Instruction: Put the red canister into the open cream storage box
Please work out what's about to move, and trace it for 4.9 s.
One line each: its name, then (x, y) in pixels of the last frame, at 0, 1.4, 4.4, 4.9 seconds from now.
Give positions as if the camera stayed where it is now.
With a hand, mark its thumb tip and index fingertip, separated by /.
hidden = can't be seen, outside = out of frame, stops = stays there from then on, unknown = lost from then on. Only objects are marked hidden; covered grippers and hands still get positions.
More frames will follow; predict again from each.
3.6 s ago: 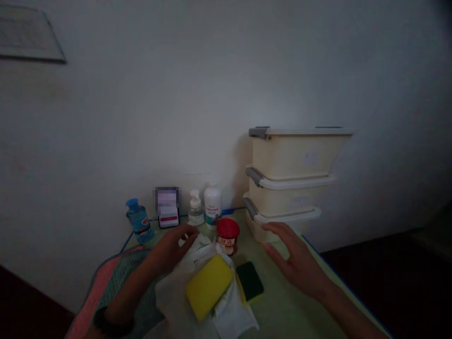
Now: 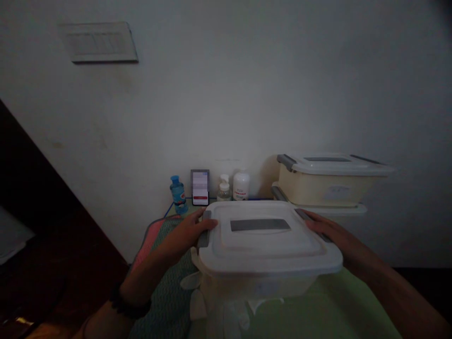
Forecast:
cream storage box: (261, 282) (253, 264) hidden (301, 261)
white box lid with gray handle: (264, 234) (254, 221) (351, 297) (360, 318)
left hand: (218, 221)/(220, 213) (204, 215)/(207, 215) unknown
right hand: (304, 220)/(292, 210) (304, 217)/(290, 217) (327, 269)/(331, 278) (342, 212)/(316, 227)

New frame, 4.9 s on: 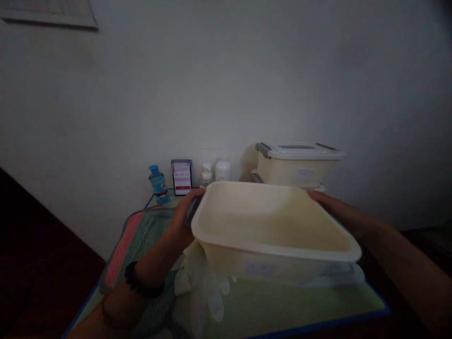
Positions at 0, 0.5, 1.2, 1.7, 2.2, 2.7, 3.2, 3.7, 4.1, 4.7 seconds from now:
cream storage box: (272, 234) (327, 240) (317, 234) stops
yellow sponge: hidden (222, 244) (226, 235) (220, 234) (197, 209) (201, 216) (205, 223) (207, 224) (206, 228) (206, 228)
left hand: (205, 191)/(210, 192) (251, 201)/(259, 204) (231, 226)/(234, 219) (217, 253)/(225, 223) (198, 219)/(197, 199) (204, 227)/(202, 210) (204, 231)/(207, 217) (205, 229)/(208, 218) (238, 209)/(243, 192) (237, 204)/(230, 188)
right hand: (304, 190)/(285, 204) (342, 205)/(331, 206) (302, 230)/(293, 213) (296, 234)/(289, 232) (224, 237)/(217, 235) (216, 245)/(215, 226) (221, 241)/(218, 227) (228, 239)/(224, 236) (231, 237)/(228, 228) (230, 236)/(228, 226)

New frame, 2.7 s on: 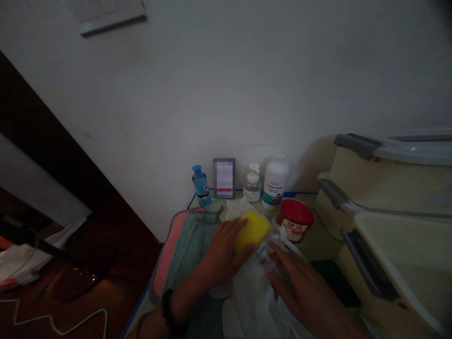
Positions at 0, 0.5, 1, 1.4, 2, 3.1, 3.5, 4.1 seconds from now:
red canister: (295, 219) (295, 219) (295, 219) (298, 217) (291, 217) (266, 241) (279, 251) (279, 250)
yellow sponge: (249, 233) (255, 241) (260, 242) (253, 240) stops
left hand: (254, 248)/(249, 223) (254, 253)/(255, 232) (254, 249)/(256, 233) (302, 230)/(308, 205) (302, 224)/(289, 198) (262, 238)/(256, 208) (278, 287)/(264, 214) (277, 297)/(263, 221)
right hand: (270, 275)/(267, 247) (277, 273)/(271, 249) (288, 272)/(280, 263) (291, 268)/(283, 252) (291, 267)/(284, 250) (277, 258)/(279, 221) (290, 257)/(283, 222) (304, 263)/(283, 221)

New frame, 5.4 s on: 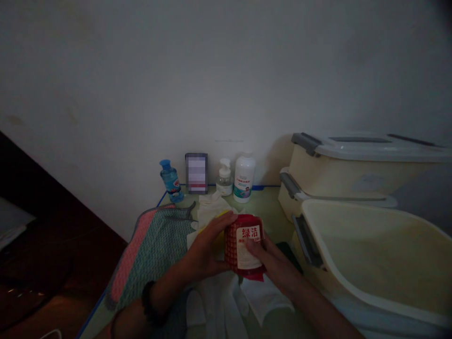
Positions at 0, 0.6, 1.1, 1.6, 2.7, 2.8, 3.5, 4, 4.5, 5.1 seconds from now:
red canister: (245, 245) (245, 236) (242, 231) (252, 232) (368, 199) (364, 206) (337, 242) (341, 240) (354, 242) (354, 242)
left hand: (240, 269)/(237, 219) (235, 258)/(221, 211) (232, 248)/(231, 218) (224, 239)/(233, 220) (287, 235)/(291, 220) (302, 229)/(306, 208) (309, 233)/(314, 214) (308, 232)/(312, 212) (230, 214)/(237, 214) (222, 249)/(223, 215)
right hand: (247, 239)/(239, 221) (245, 239)/(242, 215) (235, 250)/(241, 215) (257, 236)/(267, 209) (383, 216)/(409, 178) (386, 223)/(407, 185) (348, 251)/(329, 220) (358, 249)/(347, 230) (294, 239)/(288, 223) (243, 258)/(240, 239)

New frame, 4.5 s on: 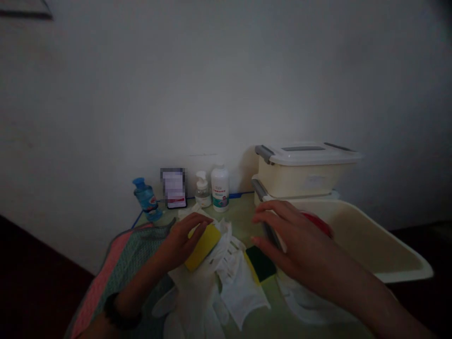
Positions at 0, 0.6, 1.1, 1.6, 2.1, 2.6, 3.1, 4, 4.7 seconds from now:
yellow sponge: (201, 246) (200, 240) (183, 221) (173, 223) (163, 228) (161, 237) stops
left hand: (206, 224)/(213, 223) (202, 261)/(201, 227) (187, 233)/(188, 219) (172, 236)/(177, 218) (165, 239)/(171, 213) (190, 254)/(196, 242) (190, 253)/(195, 245) (184, 251)/(198, 246) (194, 261)/(198, 260)
right hand: (255, 238)/(251, 225) (223, 266)/(220, 247) (231, 269)/(222, 263) (228, 274)/(218, 269) (226, 274)/(225, 276) (227, 286)/(227, 287) (226, 269)/(226, 279) (229, 264)/(224, 257) (226, 248)/(225, 231)

